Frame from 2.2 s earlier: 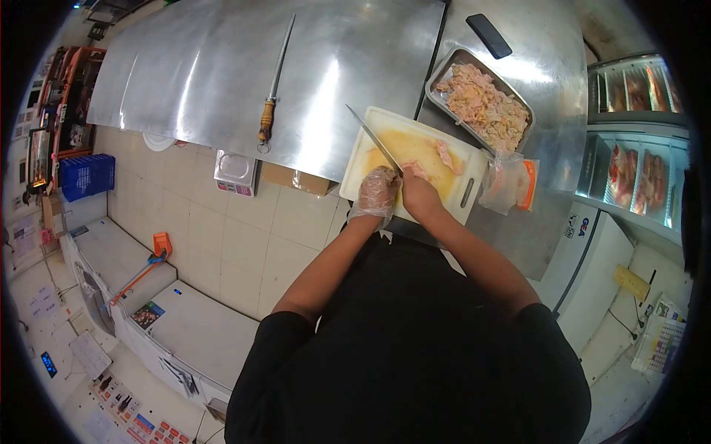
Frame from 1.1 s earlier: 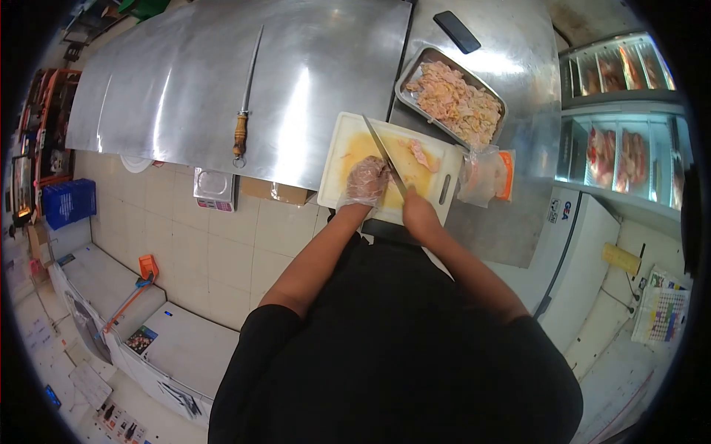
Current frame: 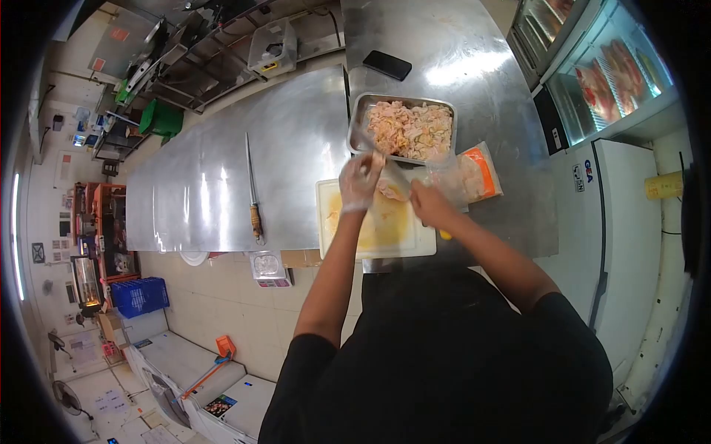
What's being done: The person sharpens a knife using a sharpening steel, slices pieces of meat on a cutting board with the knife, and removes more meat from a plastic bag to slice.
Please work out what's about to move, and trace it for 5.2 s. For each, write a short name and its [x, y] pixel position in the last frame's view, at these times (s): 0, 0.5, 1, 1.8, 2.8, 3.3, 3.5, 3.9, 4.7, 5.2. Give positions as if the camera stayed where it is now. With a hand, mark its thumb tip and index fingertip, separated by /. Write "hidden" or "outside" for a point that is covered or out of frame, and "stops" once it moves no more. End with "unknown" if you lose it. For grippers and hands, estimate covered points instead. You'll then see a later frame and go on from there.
large knife with yellow handle: [398, 178] [440, 181] [402, 213] [407, 244] [405, 246] [420, 240] [408, 228] [393, 219] [360, 214] [385, 216]
long piece of raw chicken: [391, 192] [385, 195] [368, 217] [369, 211] [368, 208] [366, 202] [366, 209] [361, 220] [360, 216] [346, 229]
left hand: [375, 164]/[369, 155] [388, 196]/[377, 196] [367, 216]/[363, 220] [359, 215]/[353, 211] [355, 201]/[350, 197] [359, 190]/[357, 191] [357, 204]/[352, 206] [349, 216]/[343, 216] [349, 220]/[348, 219] [329, 219]/[328, 220]
right hand: [412, 195]/[415, 192] [458, 202]/[461, 202] [422, 228]/[426, 227] [427, 256]/[434, 258] [422, 259]/[431, 266] [438, 258]/[445, 269] [429, 245]/[436, 246] [410, 235]/[417, 235] [375, 232]/[381, 229] [398, 231]/[404, 228]

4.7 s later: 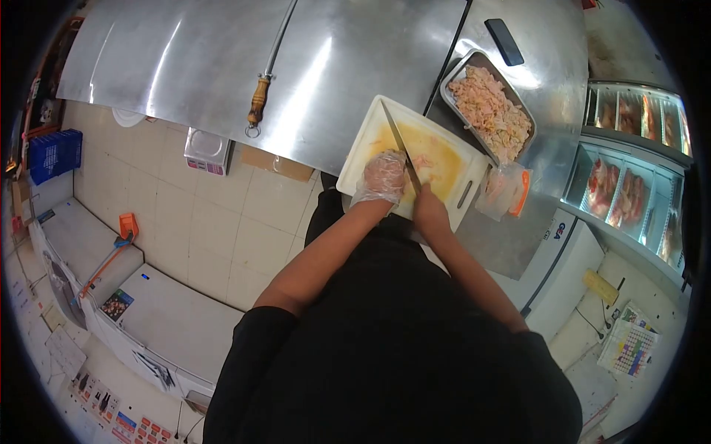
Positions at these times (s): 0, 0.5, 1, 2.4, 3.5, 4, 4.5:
large knife with yellow handle: [408, 163] [434, 181] [447, 192] [425, 193] [434, 159] [428, 135] [438, 198]
long piece of raw chicken: [409, 166] [386, 173] [425, 169] [422, 172] [423, 172] [421, 169] [424, 177]
left hand: [398, 165]/[396, 163] [377, 152]/[370, 151] [423, 160]/[417, 158] [415, 169]/[411, 164] [424, 170]/[421, 166] [425, 171]/[424, 165] [419, 183]/[428, 168]
right hand: [419, 194]/[423, 192] [441, 205]/[445, 205] [452, 218]/[453, 219] [432, 224]/[435, 223] [441, 192]/[443, 190] [436, 165]/[437, 162] [449, 221]/[450, 220]

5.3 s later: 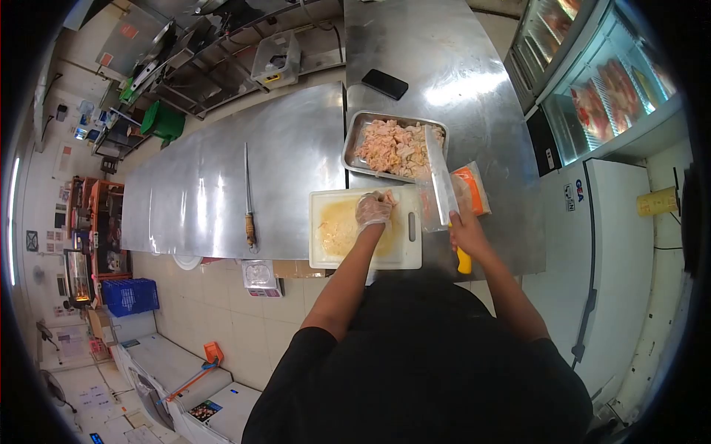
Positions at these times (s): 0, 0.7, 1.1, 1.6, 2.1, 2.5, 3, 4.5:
large knife with yellow handle: [446, 196] [383, 244] [377, 240] [380, 234] [344, 204] [387, 232] [392, 230] [505, 220]
small chicken offcut: [388, 200] [350, 235] [357, 227] [349, 226] [359, 222] [355, 223] [367, 228] hidden
left hand: [392, 196]/[380, 199] [338, 241]/[334, 246] [349, 229]/[348, 228] [345, 223]/[344, 221] [354, 224]/[353, 222] [352, 222]/[346, 219] [369, 223]/[364, 217] [439, 218]/[438, 213]
right hand: [450, 213]/[449, 214] [400, 256]/[406, 255] [394, 256]/[399, 253] [392, 253]/[397, 248] [359, 219]/[365, 216] [402, 245]/[407, 245] [411, 243]/[415, 243] [505, 246]/[506, 252]

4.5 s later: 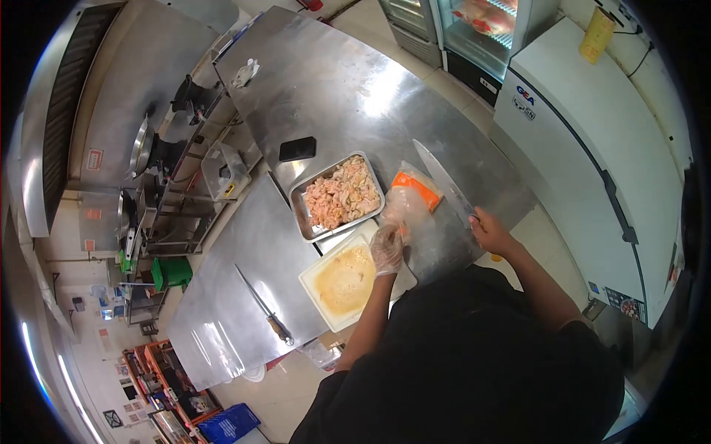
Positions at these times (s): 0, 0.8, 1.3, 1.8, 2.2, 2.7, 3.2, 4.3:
large knife with yellow handle: [455, 196] [454, 197] [459, 200] [459, 212] [448, 216] [429, 220] [381, 269] [376, 269]
clear plastic meat bag with orange label: [410, 200] [409, 202] [411, 202] [409, 201] [410, 199] [397, 216] stops
strip of raw chicken: hidden hidden hidden hidden hidden [362, 264] [348, 285] [333, 297]
clump of raw chicken pieces: hidden hidden hidden hidden hidden [374, 263] [367, 268] [354, 265]
left hand: [400, 235]/[398, 231] [400, 248]/[397, 247] [403, 235]/[398, 234] [395, 223]/[394, 221] [403, 224]/[398, 218] [361, 259]/[358, 253] [350, 285]/[351, 285] [329, 294]/[330, 289]
right hand: [470, 219]/[477, 223] [469, 219]/[476, 222] [475, 222]/[481, 225] [475, 233]/[480, 233] [465, 234]/[470, 236] [448, 239]/[454, 240] [402, 272]/[409, 269] [397, 278]/[405, 277]

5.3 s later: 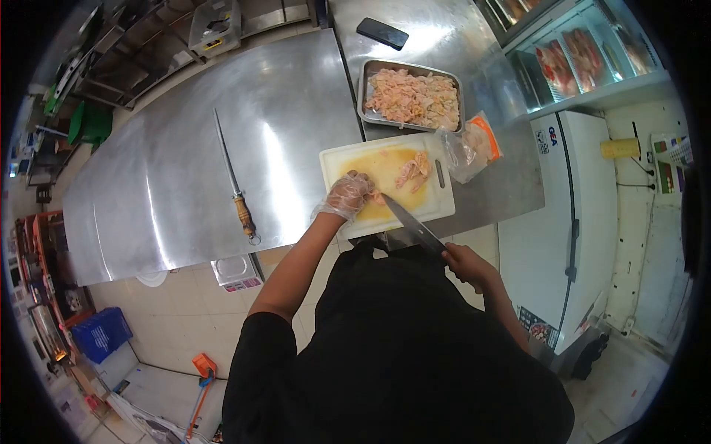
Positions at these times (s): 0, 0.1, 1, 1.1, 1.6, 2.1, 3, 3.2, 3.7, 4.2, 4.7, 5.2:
large knife with yellow handle: [421, 232] [419, 232] [437, 217] [429, 219] [433, 217] [423, 224] [422, 228] [422, 229] [426, 236] [440, 213] [407, 206] [399, 203]
strip of raw chicken: [374, 196] [373, 199] [376, 194] [377, 190] [363, 165] [380, 190] [375, 187] [380, 187] [374, 181] [392, 185] [384, 193] [385, 183]
left hand: [371, 194]/[370, 188] [369, 196]/[369, 192] [375, 180]/[375, 181] [373, 177]/[374, 177] [365, 188]/[369, 177] [382, 192]/[370, 188] [361, 176]/[355, 171] [375, 190]/[373, 183] [364, 169]/[359, 164] [383, 173]/[378, 173] [372, 188]/[363, 187] [377, 184]/[373, 183]
right hand: [445, 253]/[449, 259] [443, 255]/[446, 261] [456, 243]/[457, 250] [450, 244]/[452, 251] [452, 243]/[455, 250] [441, 244]/[445, 247] [443, 248]/[445, 258] [441, 249]/[445, 259] [444, 254]/[448, 264] [453, 241]/[453, 247] [426, 230]/[430, 230] [416, 228]/[419, 226]

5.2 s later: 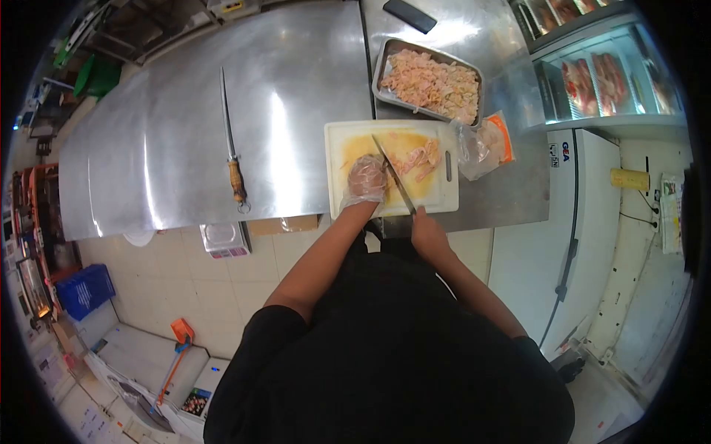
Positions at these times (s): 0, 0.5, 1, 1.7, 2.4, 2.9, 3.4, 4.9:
large knife with yellow handle: [402, 190] [393, 172] [420, 186] [390, 196] [385, 169] [379, 152] [391, 162] [493, 188]
strip of raw chicken: [390, 166] [381, 176] [386, 166] [380, 168] [382, 168] [381, 169] [378, 172] [386, 136]
left hand: [381, 166]/[378, 164] [370, 164]/[368, 165] [380, 165]/[373, 163] [370, 170]/[365, 169] [374, 166]/[373, 162] [380, 172]/[378, 168] [377, 172]/[373, 169] [399, 137]/[395, 140]
right hand: [416, 219]/[419, 217] [404, 197]/[410, 194] [428, 216]/[433, 218] [405, 224]/[409, 222] [398, 196]/[400, 191] [389, 180]/[395, 178] [403, 189]/[406, 184] [501, 215]/[500, 218]

